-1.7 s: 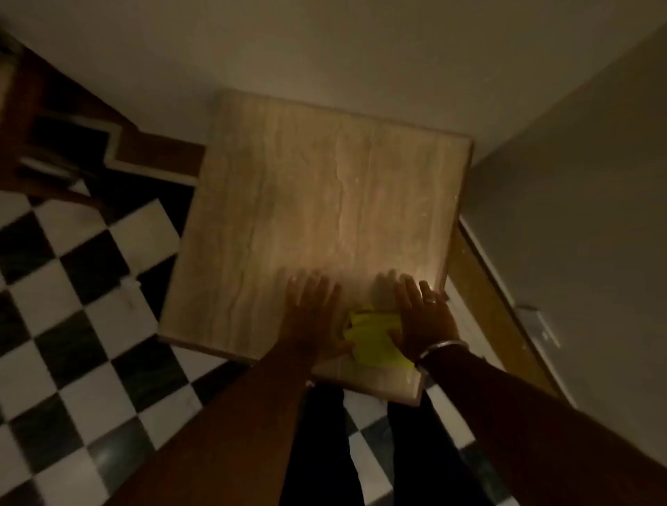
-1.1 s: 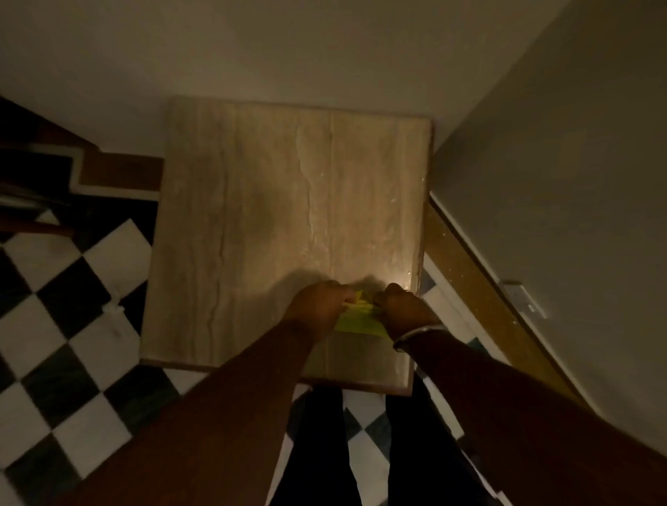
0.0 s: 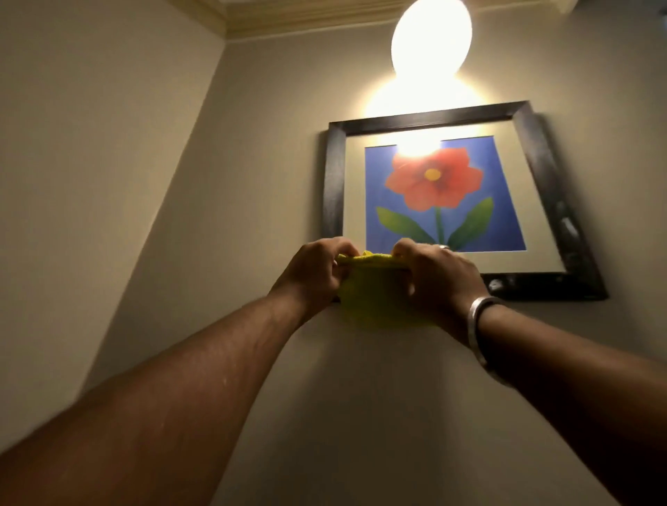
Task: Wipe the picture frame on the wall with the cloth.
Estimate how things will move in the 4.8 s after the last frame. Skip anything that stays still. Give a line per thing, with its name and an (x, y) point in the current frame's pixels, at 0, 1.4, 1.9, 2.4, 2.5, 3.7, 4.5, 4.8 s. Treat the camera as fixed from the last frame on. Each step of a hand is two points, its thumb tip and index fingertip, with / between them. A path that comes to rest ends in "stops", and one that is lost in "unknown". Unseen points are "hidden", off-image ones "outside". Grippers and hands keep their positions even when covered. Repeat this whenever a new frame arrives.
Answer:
yellow cloth: (375, 287) (508, 277) (564, 278) (542, 282) (571, 277) (520, 190) (549, 250) (523, 168)
left hand: (352, 264)/(361, 259) (399, 273)/(392, 222) stops
right hand: (412, 266)/(404, 255) (508, 313)/(508, 274) (548, 303)/(556, 278) (532, 305)/(550, 275) (549, 296)/(568, 268) (513, 204)/(523, 173) (545, 267)/(546, 223) (526, 183)/(534, 171)

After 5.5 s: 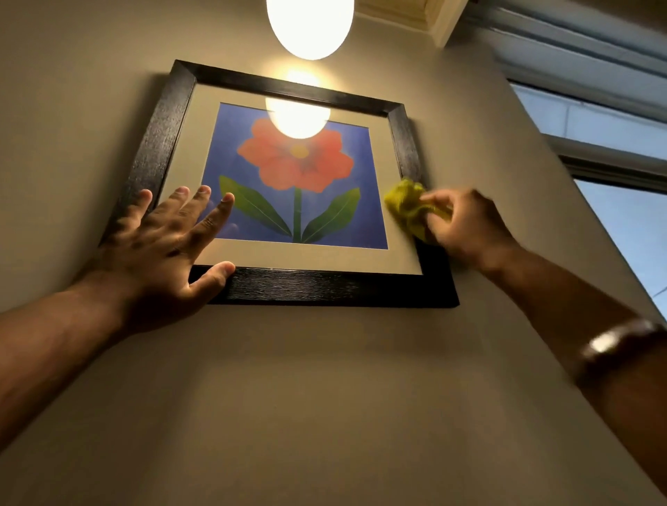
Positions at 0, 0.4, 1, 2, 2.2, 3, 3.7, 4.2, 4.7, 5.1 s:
yellow cloth: (413, 209) (412, 210) (380, 192) (389, 133) (392, 160) (400, 254) (232, 224) (328, 200) (408, 180) (434, 296)
left hand: (228, 263)/(227, 190) (230, 264)/(227, 191) (232, 263)/(229, 192) (229, 262)/(227, 189) (231, 262)/(228, 189) (168, 282)/(160, 202) (170, 284)/(157, 206) unknown
right hand: (422, 214)/(422, 195) (423, 212)/(427, 199) (390, 193)/(390, 184) (380, 141)/(392, 130) (385, 177)/(390, 164) (375, 264)/(386, 249) (248, 233)/(243, 199) unknown

